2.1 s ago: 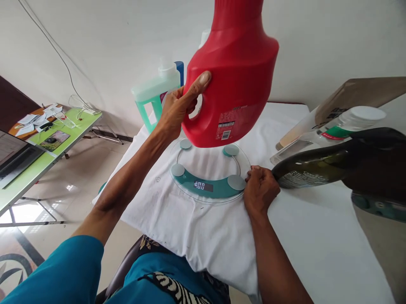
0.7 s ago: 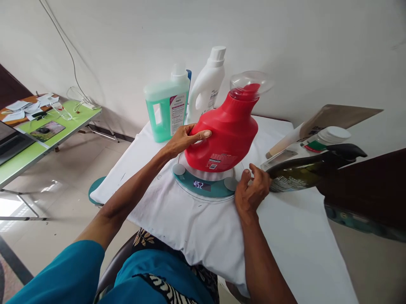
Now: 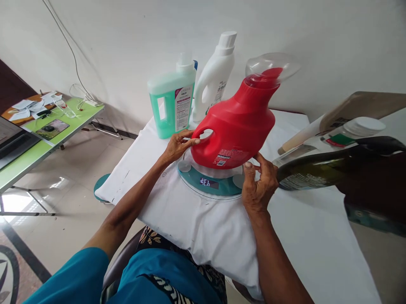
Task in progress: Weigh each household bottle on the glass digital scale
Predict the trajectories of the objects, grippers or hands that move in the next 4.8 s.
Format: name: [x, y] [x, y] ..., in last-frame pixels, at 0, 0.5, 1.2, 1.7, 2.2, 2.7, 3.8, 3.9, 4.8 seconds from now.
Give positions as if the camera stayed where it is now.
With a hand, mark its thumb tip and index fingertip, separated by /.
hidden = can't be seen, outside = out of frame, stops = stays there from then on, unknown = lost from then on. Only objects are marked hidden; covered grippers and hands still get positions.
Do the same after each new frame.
red detergent jug: [236, 128] [238, 127] [238, 127] [238, 127] [238, 127] [238, 126] [237, 126] [232, 118] [155, 132]
left hand: [202, 139]/[204, 137] [184, 129]/[194, 129] [173, 130]/[183, 128] [172, 129]/[183, 127] [171, 129]/[183, 126] [198, 125]/[203, 125] [217, 113]/[196, 135] [206, 103]/[192, 131] [136, 128]/[134, 145]
right hand: [247, 162]/[249, 151] [262, 164]/[255, 154] [270, 168]/[259, 163] [272, 169]/[263, 162] stops

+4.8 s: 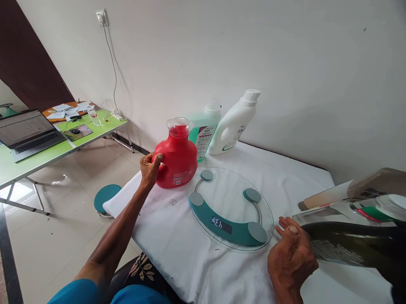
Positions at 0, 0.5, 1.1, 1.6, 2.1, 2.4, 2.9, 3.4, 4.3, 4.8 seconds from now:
red detergent jug: [176, 159] [179, 154] [184, 150] stops
dark green pump bottle: [358, 249] [358, 249] [358, 249] [387, 246] [405, 259] outside [253, 183] stops
left hand: [162, 153]/[154, 166] [165, 146]/[158, 160] [192, 153]/[177, 139] outside/[380, 231] outside/[393, 246] outside [270, 178]/[249, 173] [270, 183]/[251, 177] [206, 179]/[211, 169] [201, 184]/[206, 174]
right hand: [294, 226]/[281, 215] [296, 226]/[282, 215] [299, 240]/[284, 229] [317, 251]/[296, 242] [318, 252]/[301, 244] [306, 250]/[297, 245] [298, 249]/[296, 245] [293, 250]/[293, 246] [290, 230]/[284, 223] [288, 230]/[278, 223]

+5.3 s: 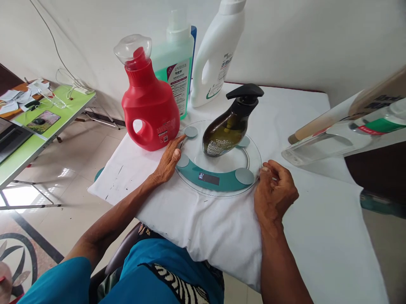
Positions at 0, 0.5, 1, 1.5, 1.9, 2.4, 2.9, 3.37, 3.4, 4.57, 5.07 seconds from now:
dark green pump bottle: [227, 127] [227, 127] [227, 127] [227, 127] [227, 127] [227, 127] [227, 127] [240, 127] [241, 125] [216, 81] [207, 92]
left hand: [178, 149]/[188, 136] [179, 151]/[186, 136] [180, 154]/[185, 137] [179, 149]/[185, 134] [180, 151]/[184, 132] [186, 156]/[190, 132] [210, 150]/[200, 114] [259, 152]/[243, 105] [259, 150]/[244, 106] [226, 81]/[219, 69] [216, 85]/[210, 77]
right hand: [265, 168]/[265, 160] [266, 165]/[264, 160] [268, 167]/[264, 161] [266, 167]/[261, 161] [265, 165]/[265, 161] [270, 164]/[271, 165] [275, 167]/[272, 166] [279, 168]/[278, 168] [279, 169]/[278, 168] [283, 165]/[274, 164] [284, 164]/[277, 164]

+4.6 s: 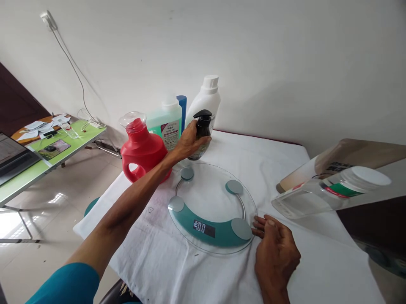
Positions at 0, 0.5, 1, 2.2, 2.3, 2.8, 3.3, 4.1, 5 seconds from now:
dark green pump bottle: [200, 138] [196, 142] stops
clear bottle with white cap and green label: [320, 197] [320, 197] [320, 197] [323, 191] [321, 177] [218, 166] [215, 173] [210, 183] [210, 183]
right hand: [268, 219]/[263, 216] [269, 219]/[265, 216] [276, 221]/[265, 217] [282, 220]/[267, 216] [282, 220]/[268, 217] [269, 220]/[265, 219] [265, 223]/[266, 220] [265, 222]/[257, 214] [265, 216]/[255, 213]

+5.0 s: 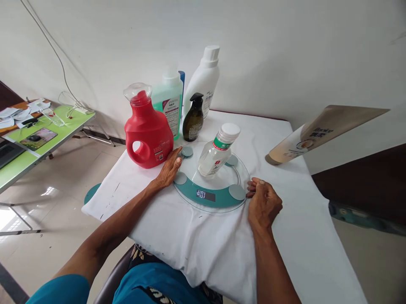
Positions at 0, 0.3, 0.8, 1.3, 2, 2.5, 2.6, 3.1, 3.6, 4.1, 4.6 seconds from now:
clear bottle with white cap and green label: [216, 153] [216, 153] [216, 153] [216, 153] [216, 153] [216, 153] [216, 153] [221, 150] [257, 76] [227, 103] [220, 104]
left hand: [180, 157]/[184, 149] [179, 157]/[184, 149] [179, 158]/[184, 150] [180, 158]/[184, 149] [180, 158]/[184, 149] [184, 162]/[184, 148] [191, 166]/[187, 146] [232, 161]/[220, 148] [264, 86]/[253, 72] [229, 107]/[226, 98] [221, 111]/[216, 99]

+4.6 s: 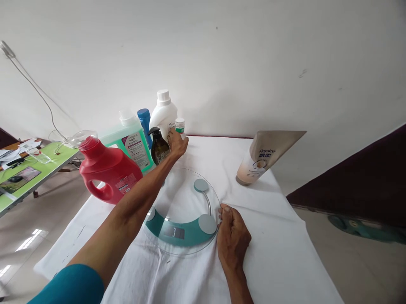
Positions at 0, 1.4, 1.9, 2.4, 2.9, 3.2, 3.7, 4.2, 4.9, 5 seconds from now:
beige Rejoice tube: [263, 155] [258, 150] [210, 125] [176, 166] [181, 172] stops
left hand: [185, 140]/[178, 130] [263, 165]/[254, 160] [218, 151]/[213, 142] [179, 189]/[177, 179] [179, 198]/[178, 183] [149, 189]/[155, 175] [139, 187]/[150, 180] [134, 194]/[143, 185] [135, 201]/[141, 197] [135, 201]/[141, 197]

